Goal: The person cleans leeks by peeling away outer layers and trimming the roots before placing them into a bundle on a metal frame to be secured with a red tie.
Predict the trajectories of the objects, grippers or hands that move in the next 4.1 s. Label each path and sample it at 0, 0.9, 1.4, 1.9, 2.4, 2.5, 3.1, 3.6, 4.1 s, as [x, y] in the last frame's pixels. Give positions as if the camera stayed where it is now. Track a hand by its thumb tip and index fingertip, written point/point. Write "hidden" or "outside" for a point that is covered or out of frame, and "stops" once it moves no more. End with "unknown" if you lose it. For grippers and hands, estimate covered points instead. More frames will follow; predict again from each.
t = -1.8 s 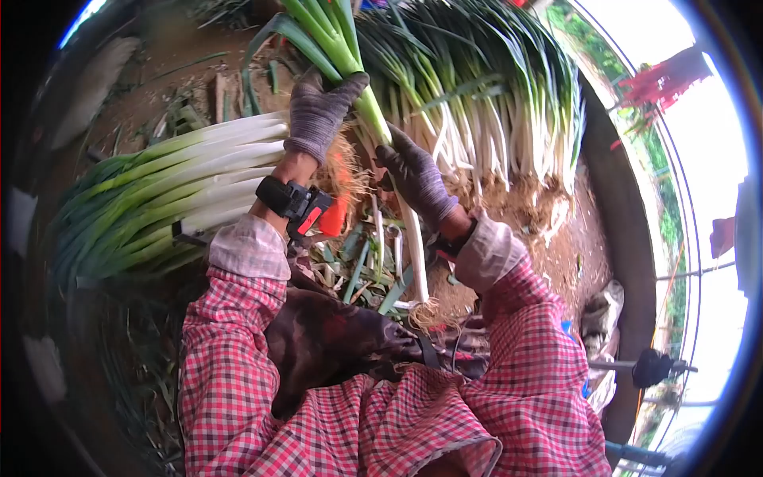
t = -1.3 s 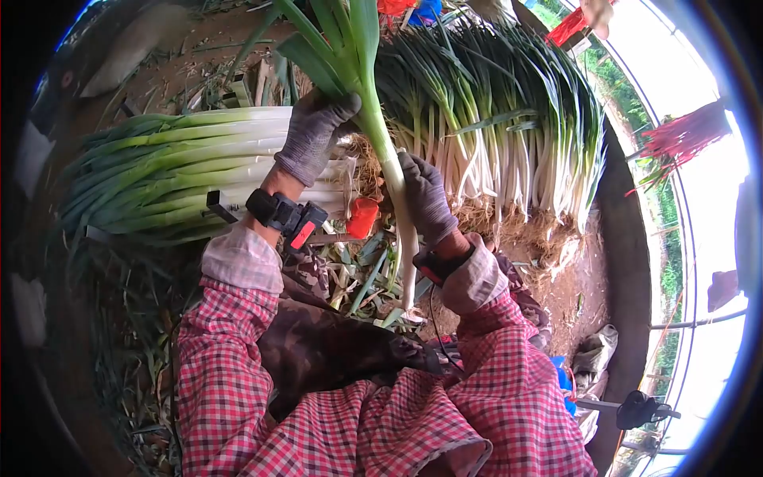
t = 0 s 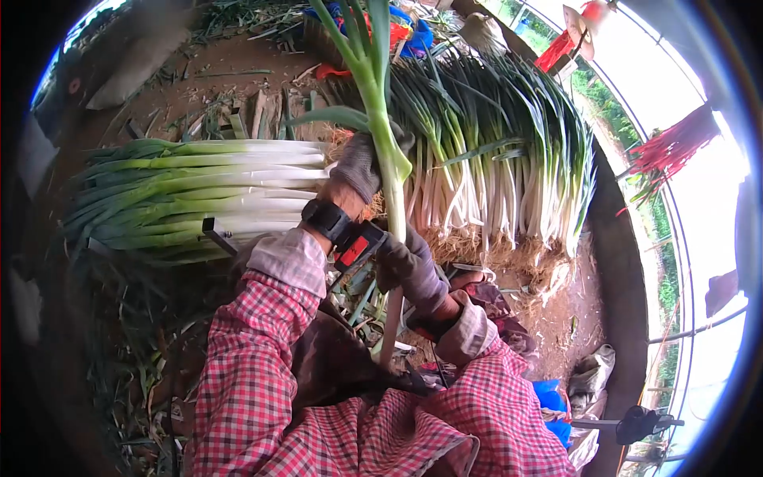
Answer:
thick leek with roots: [391, 173] [387, 185] [327, 169] [305, 149] [267, 157] [235, 162] [132, 178] [184, 181] [196, 196]
green outer leek leaf: [336, 116] [371, 262] [386, 266] hidden hidden hidden [389, 302] stops
pale strip of leek skin: hidden hidden [426, 280] [400, 323] [406, 305] [403, 307] hidden hidden hidden
left hand: [385, 116]/[392, 118] [344, 106]/[373, 105] [250, 82]/[293, 59] [232, 84]/[262, 67] [189, 97]/[204, 91] [168, 109]/[177, 106] [48, 171]/[58, 169] [140, 203]/[146, 206] [168, 212]/[168, 195]
right hand: [390, 236]/[381, 227] [420, 227]/[392, 238] [449, 256]/[441, 260] [330, 226]/[328, 216] [400, 320]/[383, 322] [430, 320]/[408, 322] [424, 252]/[433, 227] [300, 187]/[290, 162] [284, 190]/[283, 163]

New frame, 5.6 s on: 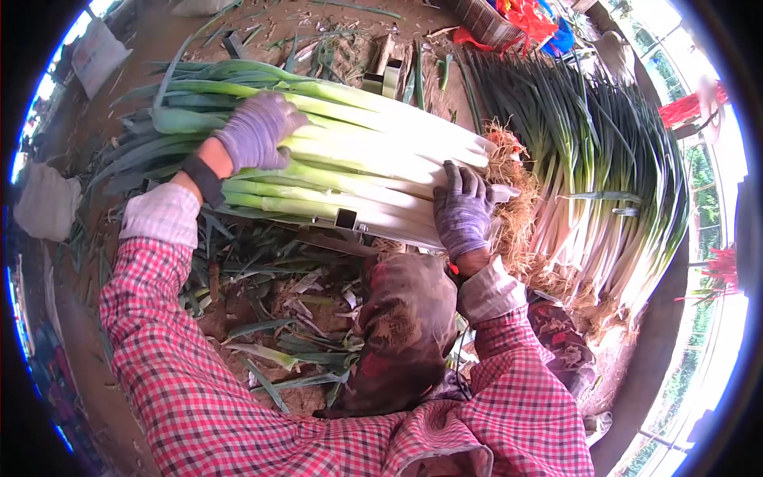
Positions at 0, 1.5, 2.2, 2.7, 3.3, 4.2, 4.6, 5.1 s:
long leek with roots: hidden hidden hidden hidden [591, 202] [572, 198] [580, 269] [604, 308]
left hand: [284, 149]/[297, 116] [299, 150]/[323, 102] [147, 119]/[133, 98] [585, 334]/[592, 305] [547, 307]/[542, 298] [535, 302]/[538, 294] [542, 297]/[579, 283] [581, 272]/[604, 256]
right hand: [439, 189]/[451, 162] [421, 177]/[442, 140] [418, 179]/[446, 143] [560, 232]/[563, 202] [563, 242]/[587, 230] [542, 263]/[539, 257] [561, 368]/[552, 362] [585, 435]/[572, 423]

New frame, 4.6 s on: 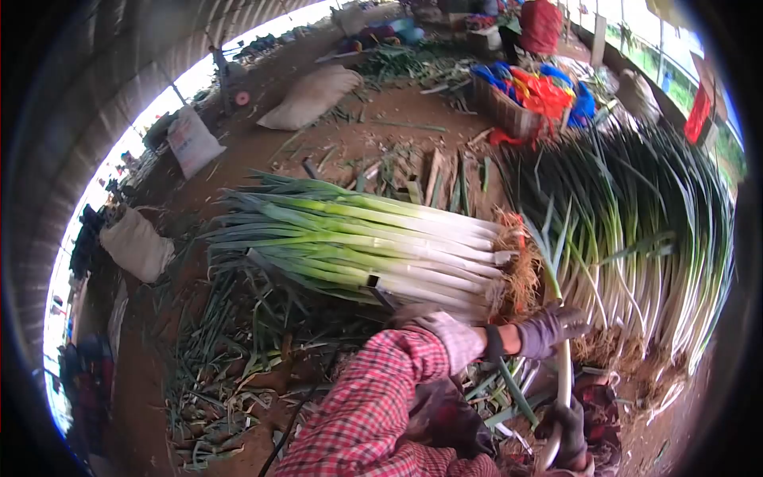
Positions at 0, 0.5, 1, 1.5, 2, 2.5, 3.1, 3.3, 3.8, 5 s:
long leek with roots: [557, 301] [580, 327] [360, 157] [363, 244] [367, 246] [350, 226] stops
left hand: [552, 347]/[586, 325] [574, 310]/[589, 286] [219, 112]/[221, 89] [329, 245]/[340, 232] [341, 259]/[348, 237] [272, 260]/[267, 230] [260, 252]/[267, 250] [263, 220]/[270, 226] [227, 233]/[218, 221] [340, 247]/[354, 230]
right hand: [560, 404]/[555, 402] [580, 470]/[567, 458] [506, 288]/[512, 242] [470, 281]/[476, 253] [436, 263]/[450, 235] [434, 268]/[448, 239] [433, 269]/[449, 240] [433, 270]/[448, 241] [434, 269]/[447, 240] [438, 266]/[449, 240]

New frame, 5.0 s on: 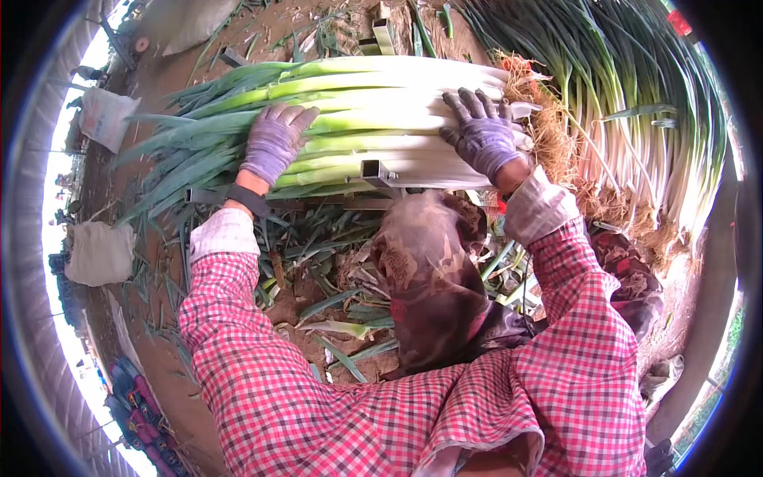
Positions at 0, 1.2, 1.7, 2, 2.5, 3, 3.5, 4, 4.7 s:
left hand: [302, 138]/[315, 110] [308, 144]/[320, 115] [322, 111]/[320, 85] [326, 94]/[322, 82] [327, 100]/[320, 97] [335, 109]/[341, 102] [328, 117]/[344, 106] [340, 107]/[345, 102] [285, 128]/[282, 109]
right hand: [444, 129]/[450, 94] [452, 130]/[453, 94] [451, 133]/[450, 95] [450, 127]/[450, 98] [455, 119]/[448, 99] [453, 109]/[454, 101] [456, 103]/[458, 100] [457, 113]/[458, 111] [450, 112]/[458, 110]

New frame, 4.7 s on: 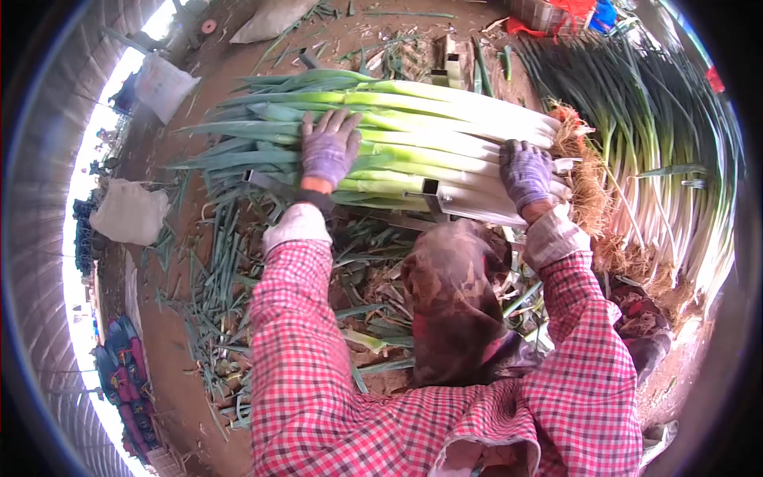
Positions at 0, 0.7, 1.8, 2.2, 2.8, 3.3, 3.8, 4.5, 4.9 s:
slender leek with roots: hidden hidden hidden hidden [686, 196] [680, 189] [698, 256] [610, 118] [396, 151]
left hand: [356, 134]/[357, 117] [397, 143]/[404, 124] [630, 277]/[628, 267] [617, 280]/[614, 272] [616, 275]/[614, 269] [612, 277]/[613, 270] [646, 268]/[671, 233] [575, 67]/[592, 46] [333, 136]/[351, 116]
right hand: [504, 149]/[511, 149] [510, 153]/[514, 149] [671, 240]/[677, 223] [645, 239]/[649, 237] [683, 232]/[688, 223] [666, 231]/[666, 234] [680, 321]/[675, 310] [650, 407]/[625, 378] [566, 192]/[560, 172]

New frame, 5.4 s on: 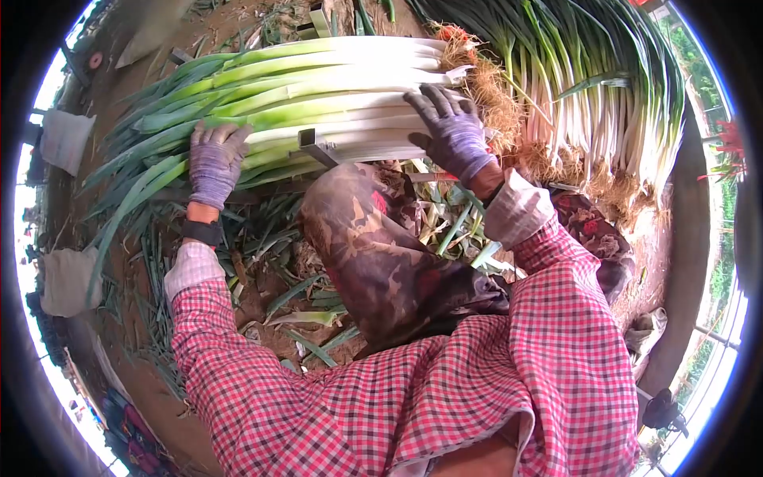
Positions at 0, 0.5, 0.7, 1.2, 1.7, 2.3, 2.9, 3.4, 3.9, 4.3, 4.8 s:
slender leek with roots: [292, 129] [278, 132] [276, 132] [261, 48] [297, 55] [288, 54] [278, 59] stops
left hand: [244, 147]/[249, 128] [236, 142]/[247, 127] [232, 150]/[243, 132] [180, 71]/[197, 50] [247, 80]/[259, 69] [256, 83]/[264, 69] [193, 120]/[181, 102] [190, 119]/[184, 98] [595, 173]/[588, 157] [559, 156]/[554, 153] [545, 166]/[545, 162]
right hand: [415, 132]/[410, 96] [381, 136]/[381, 91] [383, 125]/[380, 89] [419, 43]/[406, 26] [426, 75]/[412, 65] [352, 79]/[357, 54] [355, 77]/[356, 51] [352, 79]/[362, 50] [550, 129]/[547, 119] [550, 137]/[568, 127] [542, 124]/[541, 128]

